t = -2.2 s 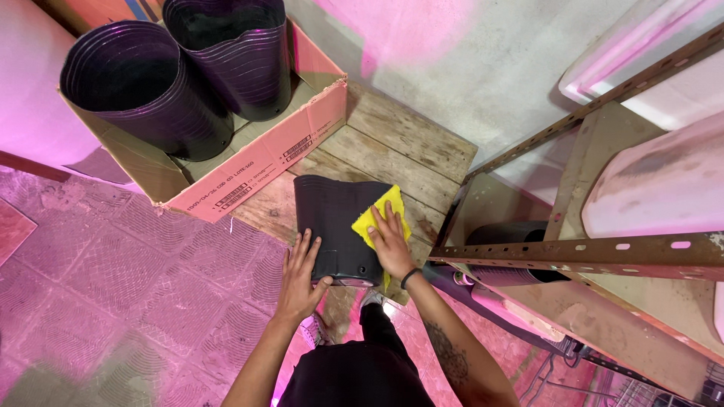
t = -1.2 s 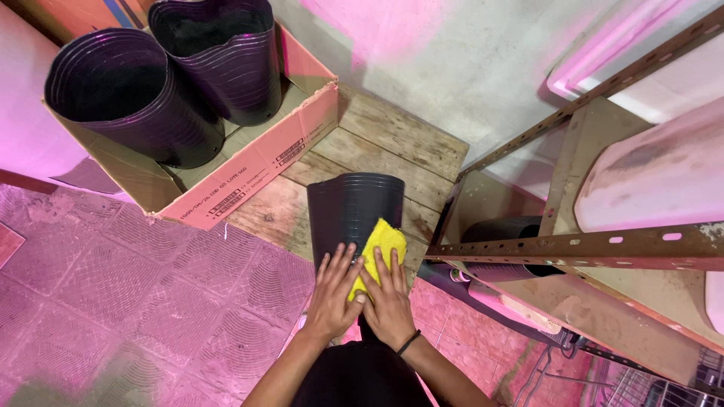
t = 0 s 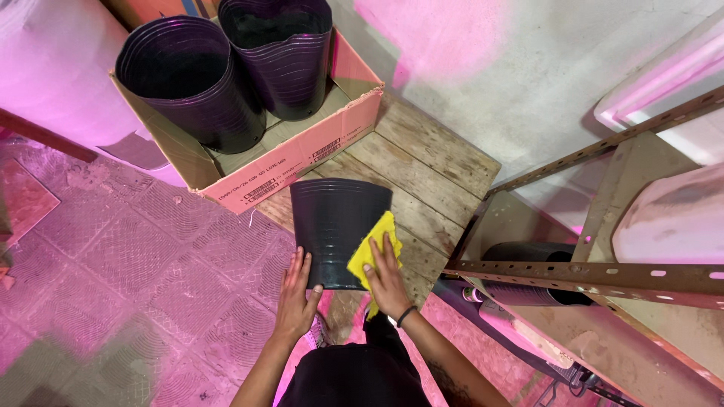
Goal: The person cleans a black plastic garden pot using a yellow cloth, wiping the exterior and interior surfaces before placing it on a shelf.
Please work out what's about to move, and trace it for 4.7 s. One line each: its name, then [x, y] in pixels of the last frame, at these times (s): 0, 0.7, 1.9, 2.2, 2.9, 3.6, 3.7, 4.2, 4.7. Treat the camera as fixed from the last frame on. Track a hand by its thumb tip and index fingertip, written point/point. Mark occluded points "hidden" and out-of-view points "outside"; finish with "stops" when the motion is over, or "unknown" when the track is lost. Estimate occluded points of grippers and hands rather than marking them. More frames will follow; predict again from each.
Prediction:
black plastic garden pot: [339, 232] [395, 227] [348, 231] [359, 243] [398, 295] outside outside outside [621, 365]
yellow cloth: [374, 251] [405, 261] [388, 240] [387, 276] [430, 318] outside outside outside [585, 388]
left hand: [322, 286]/[311, 252] [378, 286]/[379, 251] [327, 281]/[315, 246] [321, 288]/[303, 249] [354, 310]/[347, 271] outside outside outside [541, 357]/[555, 331]
right hand: [358, 272]/[362, 238] [385, 298]/[387, 268] [368, 254]/[369, 229] [387, 269]/[410, 240] [437, 315]/[431, 290] outside outside outside [597, 388]/[601, 369]

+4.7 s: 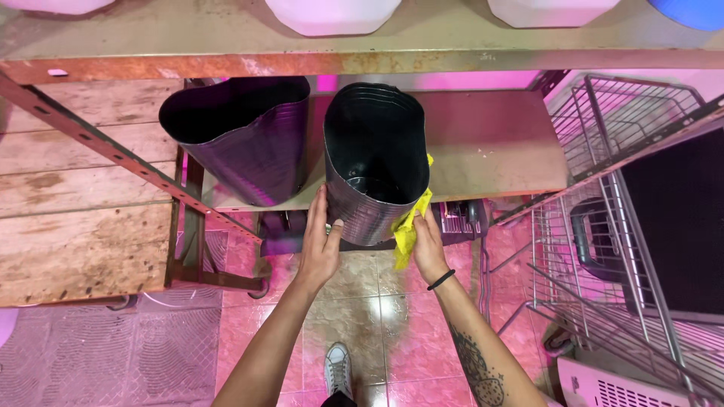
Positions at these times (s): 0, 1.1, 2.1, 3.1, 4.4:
black plastic garden pot: [376, 165] [361, 142] stops
yellow cloth: [412, 220] [420, 276] [43, 372] outside outside
left hand: [338, 224]/[324, 187] [276, 338]/[252, 293] outside outside outside
right hand: [415, 211]/[414, 191] [435, 276]/[430, 259] [64, 359]/[66, 328] outside outside

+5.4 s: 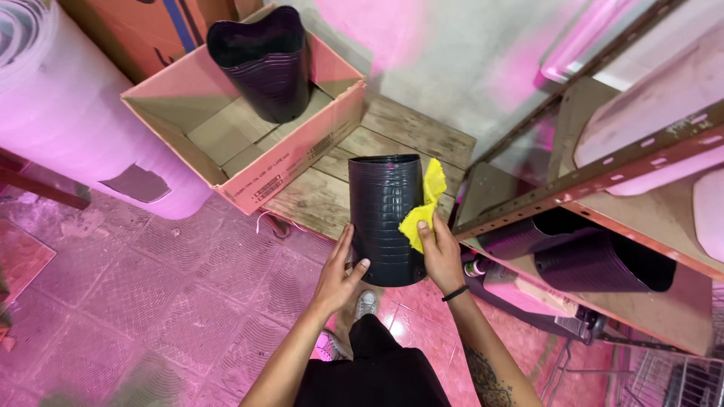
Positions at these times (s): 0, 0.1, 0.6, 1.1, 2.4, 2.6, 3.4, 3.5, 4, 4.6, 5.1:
black plastic garden pot: [386, 220] [395, 224] [403, 223] [388, 223] [355, 225] [352, 219] [393, 215] [389, 216] [368, 217] [346, 226] [365, 216]
yellow cloth: [424, 207] [430, 217] [425, 231] [414, 219] [391, 241] [387, 226] [415, 251] [410, 241] [396, 230] [377, 219] [401, 223]
left hand: [366, 263]/[353, 224] [375, 263]/[364, 228] [392, 261]/[390, 233] [409, 286]/[386, 236] [345, 281]/[327, 249] [343, 280]/[327, 249] [409, 268]/[394, 228] [408, 273]/[390, 230] [385, 280]/[358, 233] [350, 284]/[320, 246] [364, 286]/[337, 246]
right hand: [423, 222]/[430, 205] [424, 235]/[435, 214] [415, 255]/[413, 223] [396, 242]/[391, 217] [378, 259]/[370, 234] [388, 232]/[386, 207] [400, 289]/[390, 264] [397, 276]/[388, 252] [382, 253]/[372, 232] [366, 236]/[359, 214] [400, 236]/[395, 209]

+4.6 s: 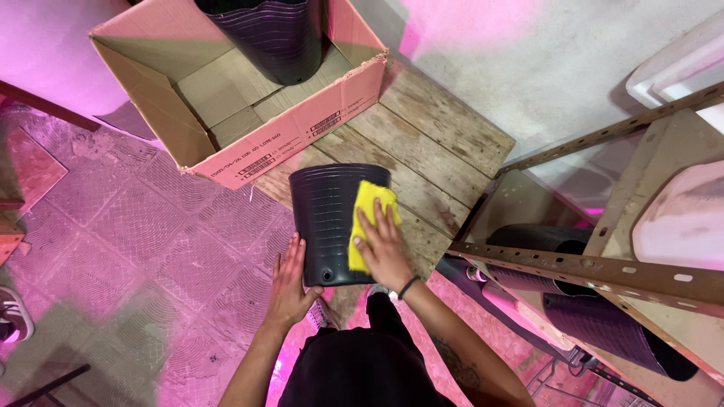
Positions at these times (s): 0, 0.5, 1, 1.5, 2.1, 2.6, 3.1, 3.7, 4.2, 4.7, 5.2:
black plastic garden pot: [337, 223] [358, 220] [402, 221] [392, 217] [369, 214] [351, 217] [401, 219] [390, 213] [374, 210] [355, 213] [346, 208]
yellow cloth: [372, 223] [395, 238] [426, 247] [428, 210] [391, 237] [391, 250] [425, 250] [418, 224] [408, 209] [399, 198] [385, 223]
left hand: [326, 292]/[305, 239] [340, 299]/[323, 244] [387, 292]/[380, 243] [401, 299]/[389, 234] [361, 281]/[349, 232] [329, 279]/[316, 238] [355, 280]/[356, 243] [400, 288]/[386, 228] [373, 279]/[358, 223] [345, 268]/[332, 224] [325, 272]/[315, 231]
right hand: [355, 241]/[354, 212] [391, 254]/[393, 220] [408, 266]/[415, 237] [407, 229]/[411, 202] [371, 261]/[368, 231] [388, 233]/[396, 207] [406, 271]/[420, 238] [395, 244]/[396, 215] [391, 224]/[392, 198] [376, 212]/[380, 187] [384, 233]/[390, 202]

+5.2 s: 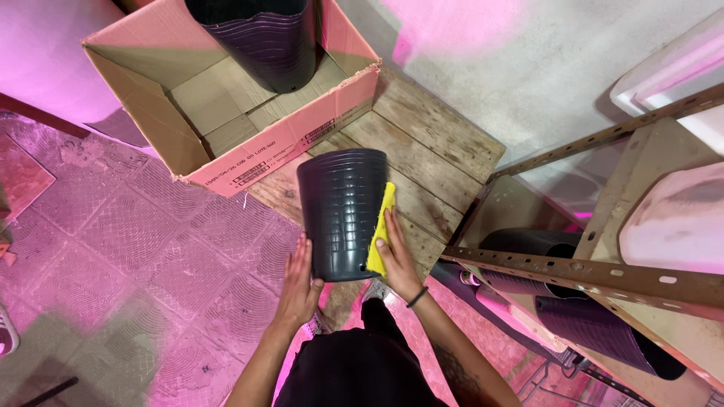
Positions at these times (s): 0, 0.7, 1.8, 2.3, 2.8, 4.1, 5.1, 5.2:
black plastic garden pot: [343, 215] [389, 222] [350, 219] [328, 224] [397, 225] [369, 217] [350, 216] [376, 220]
yellow cloth: [381, 230] [408, 258] [372, 246] [375, 239] [424, 258] [407, 203] [388, 230] [407, 243]
left hand: [322, 278]/[311, 238] [393, 287]/[392, 245] [345, 287]/[327, 234] [318, 294]/[297, 246] [357, 285]/[351, 244] [368, 282]/[349, 229] [334, 288]/[320, 241] [347, 291]/[337, 243]
right hand: [380, 239]/[387, 208] [384, 286]/[388, 255] [354, 278]/[345, 250] [354, 261]/[351, 231] [408, 280]/[416, 247] [388, 221]/[392, 194] [386, 243]/[391, 211] [397, 262]/[402, 227]

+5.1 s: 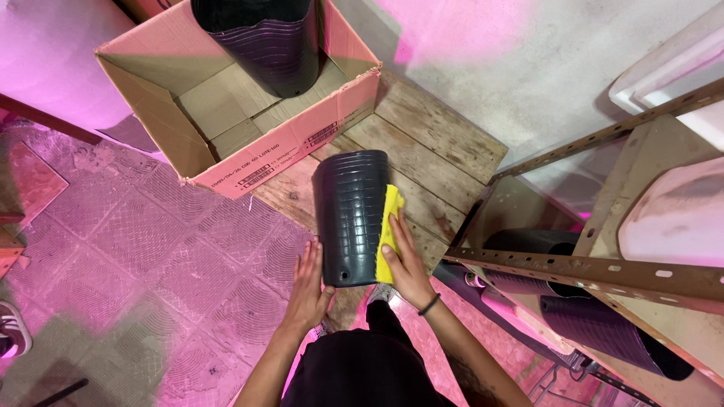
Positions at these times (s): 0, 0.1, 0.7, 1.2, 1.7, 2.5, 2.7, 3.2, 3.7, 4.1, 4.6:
black plastic garden pot: [352, 218] [377, 221] [391, 223] [374, 220] [353, 221] [335, 224] [377, 229] [397, 224] [387, 221] [368, 225] [348, 225]
yellow cloth: [389, 232] [408, 244] [413, 265] [395, 257] [376, 253] [373, 226] [413, 236] [427, 243] [419, 211] [405, 222] [390, 214]
left hand: [337, 290]/[323, 243] [349, 293]/[339, 245] [405, 290]/[401, 242] [382, 292]/[367, 235] [354, 288]/[335, 233] [327, 285]/[306, 247] [356, 291]/[342, 248] [416, 288]/[406, 245] [402, 284]/[378, 231] [379, 283]/[353, 234] [337, 282]/[317, 244]
right hand: [387, 244]/[392, 213] [399, 263]/[403, 229] [387, 303]/[385, 272] [374, 287]/[372, 255] [357, 282]/[351, 253] [374, 231]/[379, 203] [402, 252]/[413, 215] [406, 268]/[417, 236] [401, 228]/[405, 203] [393, 235]/[397, 207] [379, 217]/[387, 194]

